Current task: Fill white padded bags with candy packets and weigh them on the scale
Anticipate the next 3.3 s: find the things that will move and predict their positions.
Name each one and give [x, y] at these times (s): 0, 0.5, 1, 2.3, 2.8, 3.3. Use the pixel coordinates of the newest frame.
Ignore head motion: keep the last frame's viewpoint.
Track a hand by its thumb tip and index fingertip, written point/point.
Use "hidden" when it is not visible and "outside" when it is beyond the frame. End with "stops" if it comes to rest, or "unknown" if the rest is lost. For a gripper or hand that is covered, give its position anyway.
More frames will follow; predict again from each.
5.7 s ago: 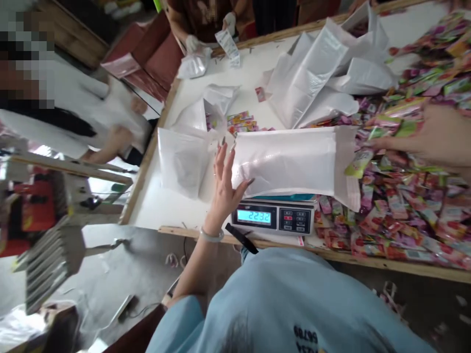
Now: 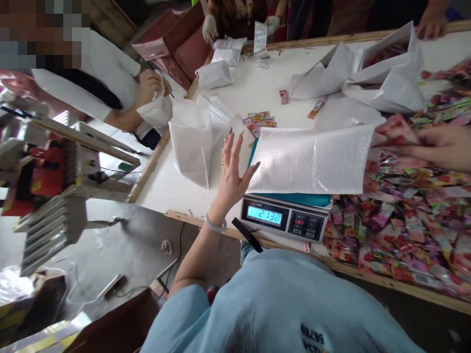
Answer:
white padded bag: [309, 160] [311, 158] [311, 158] hidden hidden [187, 162]
white padded bag: [324, 76] [324, 76] [324, 76] [314, 29] [273, 101] [307, 161]
left hand: [256, 168]/[244, 137] [329, 186]/[323, 133] [331, 176]/[327, 121] unknown

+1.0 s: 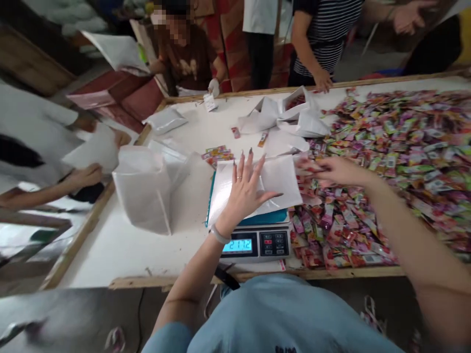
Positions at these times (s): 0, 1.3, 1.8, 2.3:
white padded bag: [258, 184] hidden hidden [143, 213]
white padded bag: [258, 117] [243, 96] [211, 156] [257, 191]
right hand: [310, 175]/[309, 173] [255, 91]/[258, 95] [205, 39]/[207, 40] [284, 166]/[285, 170]

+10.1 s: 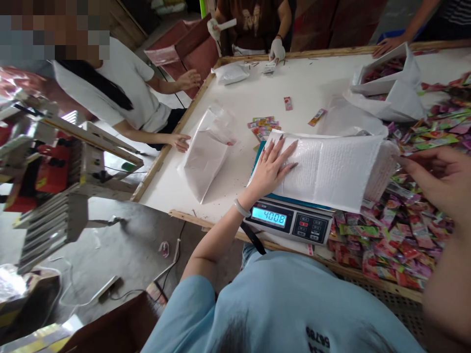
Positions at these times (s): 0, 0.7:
pink candy packet: [396, 162] [424, 158]
right hand: [398, 166]/[403, 162] [419, 168]/[425, 165]

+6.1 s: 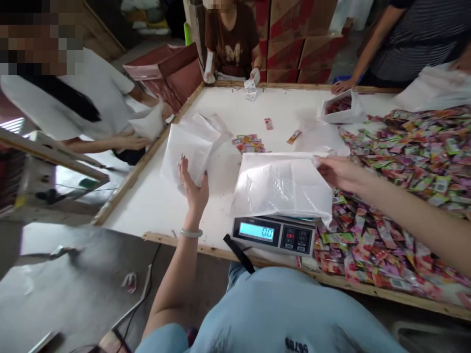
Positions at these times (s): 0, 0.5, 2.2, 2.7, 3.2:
white padded bag: [184, 157] [202, 158] stops
white padded bag: [283, 186] [289, 182] [289, 182] [293, 182] [298, 182]
left hand: [205, 174]/[183, 158] [240, 170]/[233, 149] [291, 177]/[318, 159] [313, 175]/[323, 180] [259, 177]/[271, 163]
right hand: [314, 156]/[317, 163] [376, 178]/[375, 176] [365, 193]/[358, 191] unknown

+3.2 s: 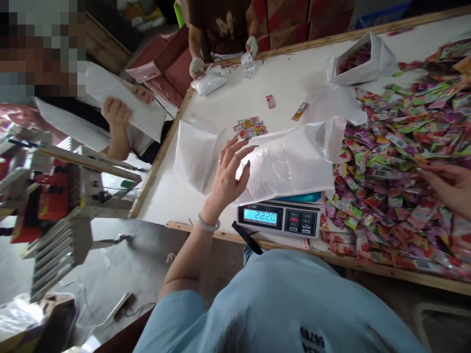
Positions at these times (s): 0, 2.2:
white padded bag: [361, 60] [286, 155]
left hand: [247, 164]/[256, 148] [231, 143]/[225, 132]
right hand: [415, 170]/[419, 174] [333, 140]/[333, 144]

